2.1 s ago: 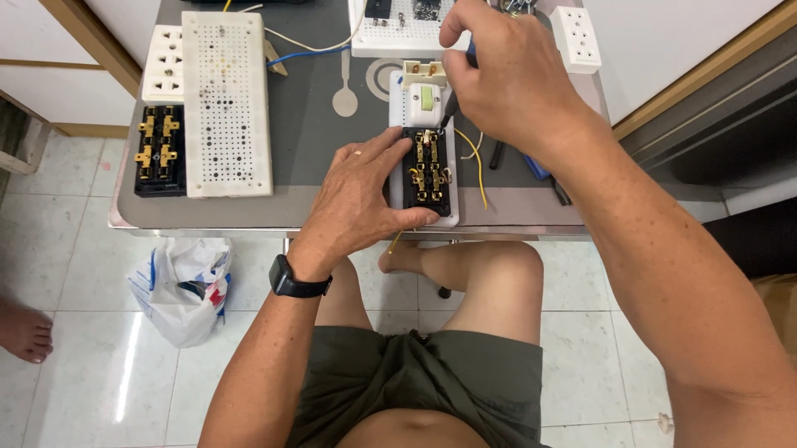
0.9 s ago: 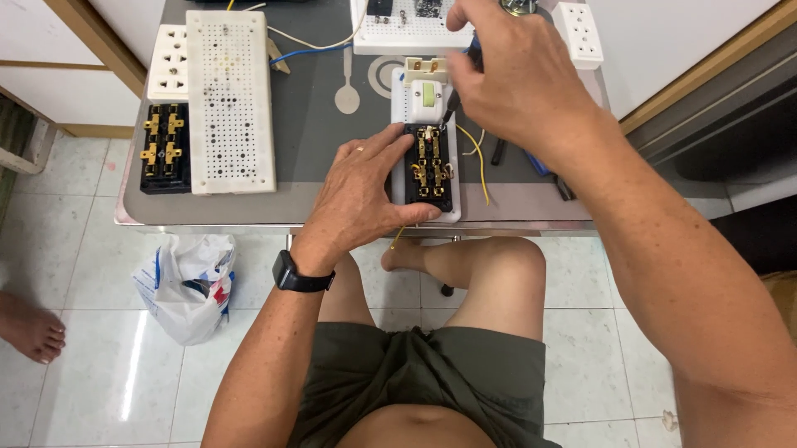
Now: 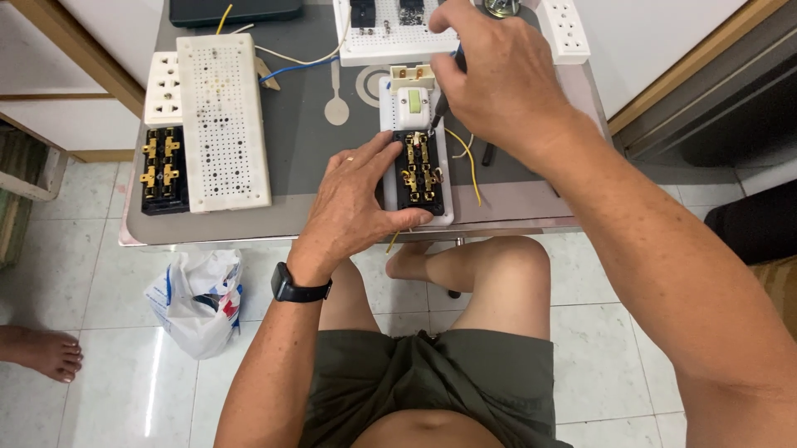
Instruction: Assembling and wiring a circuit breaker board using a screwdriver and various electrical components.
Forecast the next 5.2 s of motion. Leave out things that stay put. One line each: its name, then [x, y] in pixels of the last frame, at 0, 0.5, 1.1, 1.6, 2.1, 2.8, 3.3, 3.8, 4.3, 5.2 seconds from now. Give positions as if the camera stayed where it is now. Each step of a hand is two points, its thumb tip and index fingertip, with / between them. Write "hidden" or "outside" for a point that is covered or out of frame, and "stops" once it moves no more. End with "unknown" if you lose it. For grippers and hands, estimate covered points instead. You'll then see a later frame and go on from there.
dark precision screwdriver with blue cap: [446, 95] [443, 92] [442, 92] [446, 87] [450, 96] [460, 86] [454, 94] [457, 95] [453, 95] [454, 82]
right hand: [447, 54]/[440, 29] [445, 54]/[415, 37] [424, 57]/[443, 48] [458, 61]/[428, 39] [443, 57]/[431, 44] [464, 71]/[429, 30] [436, 72]/[456, 44] [460, 80]/[433, 46] [469, 94]/[426, 62] [445, 82]/[429, 36]

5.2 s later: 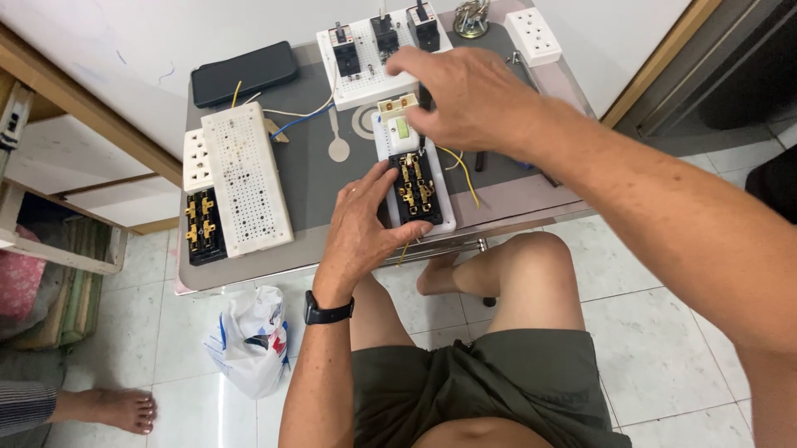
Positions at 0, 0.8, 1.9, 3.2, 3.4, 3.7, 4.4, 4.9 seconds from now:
dark precision screwdriver with blue cap: [425, 105] [417, 112] [416, 115] [419, 143] [418, 144] [423, 118] stops
right hand: [416, 107]/[396, 72] [395, 99]/[404, 78] [393, 104]/[418, 92] [414, 100]/[403, 89] [398, 92]/[401, 77] [402, 91]/[424, 86] [413, 87]/[397, 83] [421, 79]/[393, 78]

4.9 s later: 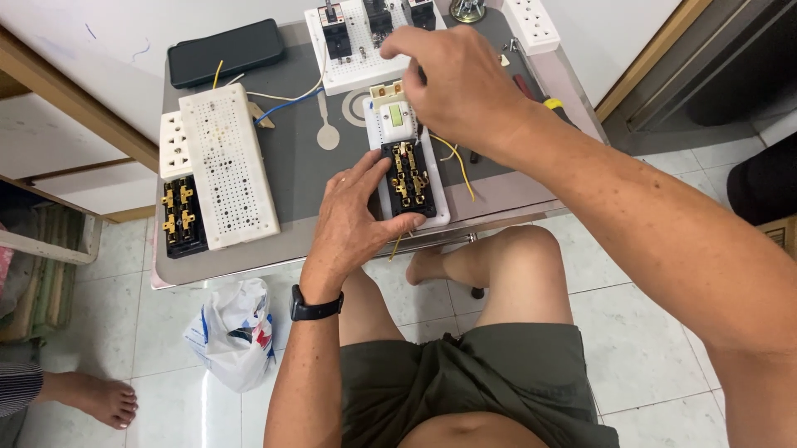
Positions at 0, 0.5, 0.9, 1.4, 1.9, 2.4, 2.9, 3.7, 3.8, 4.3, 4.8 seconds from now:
dark precision screwdriver with blue cap: [421, 100] [437, 114] [448, 109] [477, 132] [657, 88] [623, 115] [609, 116] [614, 103] [612, 103] [576, 156] [458, 177]
black socket block with brass contacts: [408, 179] [408, 179] [408, 179] [408, 179] [408, 179] [408, 179] [408, 179] [405, 174] [410, 173] [406, 161] [402, 154]
left hand: [419, 219]/[385, 160] [427, 227]/[386, 163] [421, 203]/[382, 148] [421, 151]/[421, 139] [433, 133]/[406, 140] [494, 33]/[490, 43] [426, 102]/[415, 90] [424, 229]/[399, 128] [428, 228]/[406, 131] [419, 213]/[413, 122] [418, 184]/[392, 100]
right hand: [419, 62]/[389, 60] [428, 100]/[402, 40] [454, 110]/[447, 51] [474, 115]/[499, 77] [691, 82]/[701, 74] [650, 103]/[646, 95] [649, 105]/[644, 95] [626, 112]/[629, 95] [618, 114]/[627, 93] [585, 181]/[563, 170] [456, 216]/[418, 209]

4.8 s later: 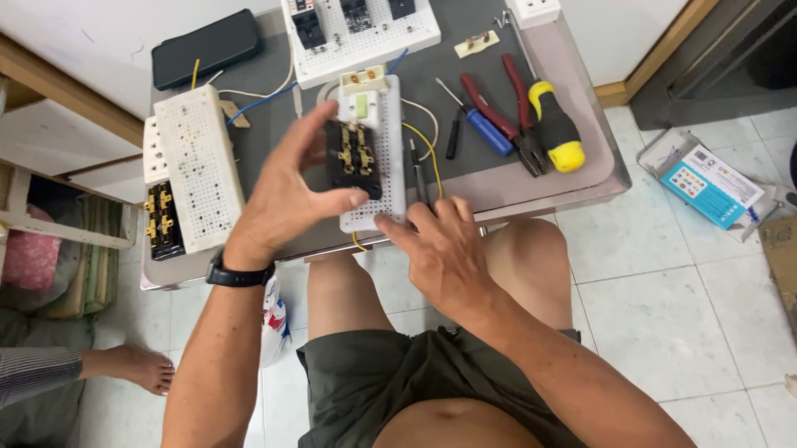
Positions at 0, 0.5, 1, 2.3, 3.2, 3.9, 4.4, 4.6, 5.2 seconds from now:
dark precision screwdriver with blue cap: [420, 180] [421, 178] [412, 170] [786, 166] [609, 98] [409, 164] [408, 163] [411, 166] [423, 313]
black socket block with brass contacts: [354, 159] [348, 161] [352, 197] [600, 85] [559, 67] stops
bunch of short yellow and white wires: [359, 241] [359, 241] hidden hidden hidden [363, 168] [336, 176] [267, 107] [525, 55]
left hand: [366, 194]/[337, 102] [358, 185]/[347, 136] [380, 253]/[361, 151] [629, 134]/[618, 57] [384, 95]/[377, 31] [363, 173]/[371, 163] [318, 141]/[330, 148] [197, 44]/[233, 58] [538, 10]/[508, 36]
right hand: [418, 222]/[376, 215] [408, 226]/[383, 220] [407, 213]/[380, 216] [757, 208]/[723, 197] [636, 110]/[629, 75] [409, 203]/[380, 202] [412, 207]/[380, 207] [407, 207]/[381, 204] [432, 360]/[435, 367]

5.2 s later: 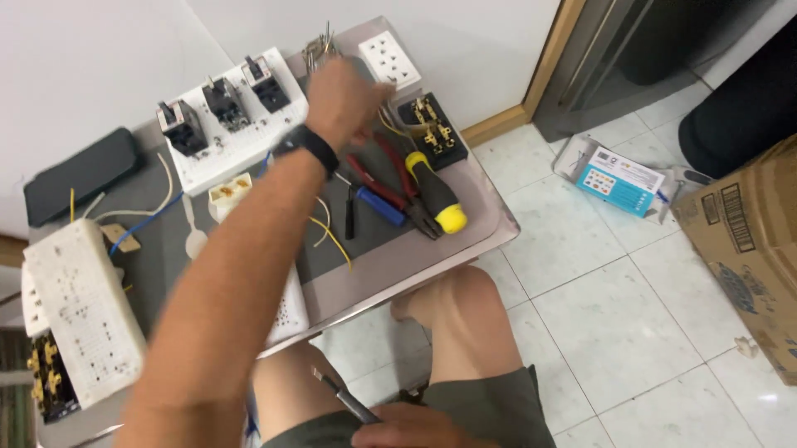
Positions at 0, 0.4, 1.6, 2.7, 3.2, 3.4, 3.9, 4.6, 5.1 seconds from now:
dark precision screwdriver with blue cap: [351, 402] hidden [183, 196] hidden [213, 209] [159, 171] [201, 206] [204, 195] [207, 198]
left hand: [392, 85]/[370, 114] [204, 198]/[193, 206] [277, 289]/[217, 251] [282, 288]/[220, 249] [268, 299]/[210, 258] [275, 288]/[216, 249] stops
right hand: outside outside/[399, 432] [142, 138]/[118, 138] [132, 147]/[105, 139] [141, 133]/[153, 121] [119, 163]/[144, 165] [154, 164]/[179, 172] [176, 165]/[183, 163] [175, 172]/[178, 165]

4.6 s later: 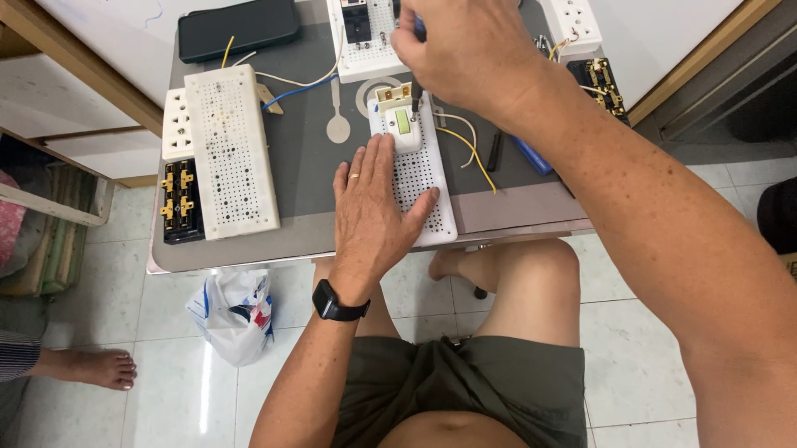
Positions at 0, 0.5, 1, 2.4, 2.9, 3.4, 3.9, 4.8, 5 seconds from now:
dark precision screwdriver with blue cap: [417, 72] [417, 76] [417, 71] [422, 67] [420, 66] [429, 65] [421, 68] [419, 72] [420, 25]
right hand: [408, 31]/[420, 30] [402, 38]/[411, 32] [418, 44]/[400, 24] [408, 45]/[406, 33] [417, 35]/[388, 24] [423, 33]/[430, 5] [416, 28]/[418, 35] [410, 28]/[414, 24] [424, 29]/[397, 3]

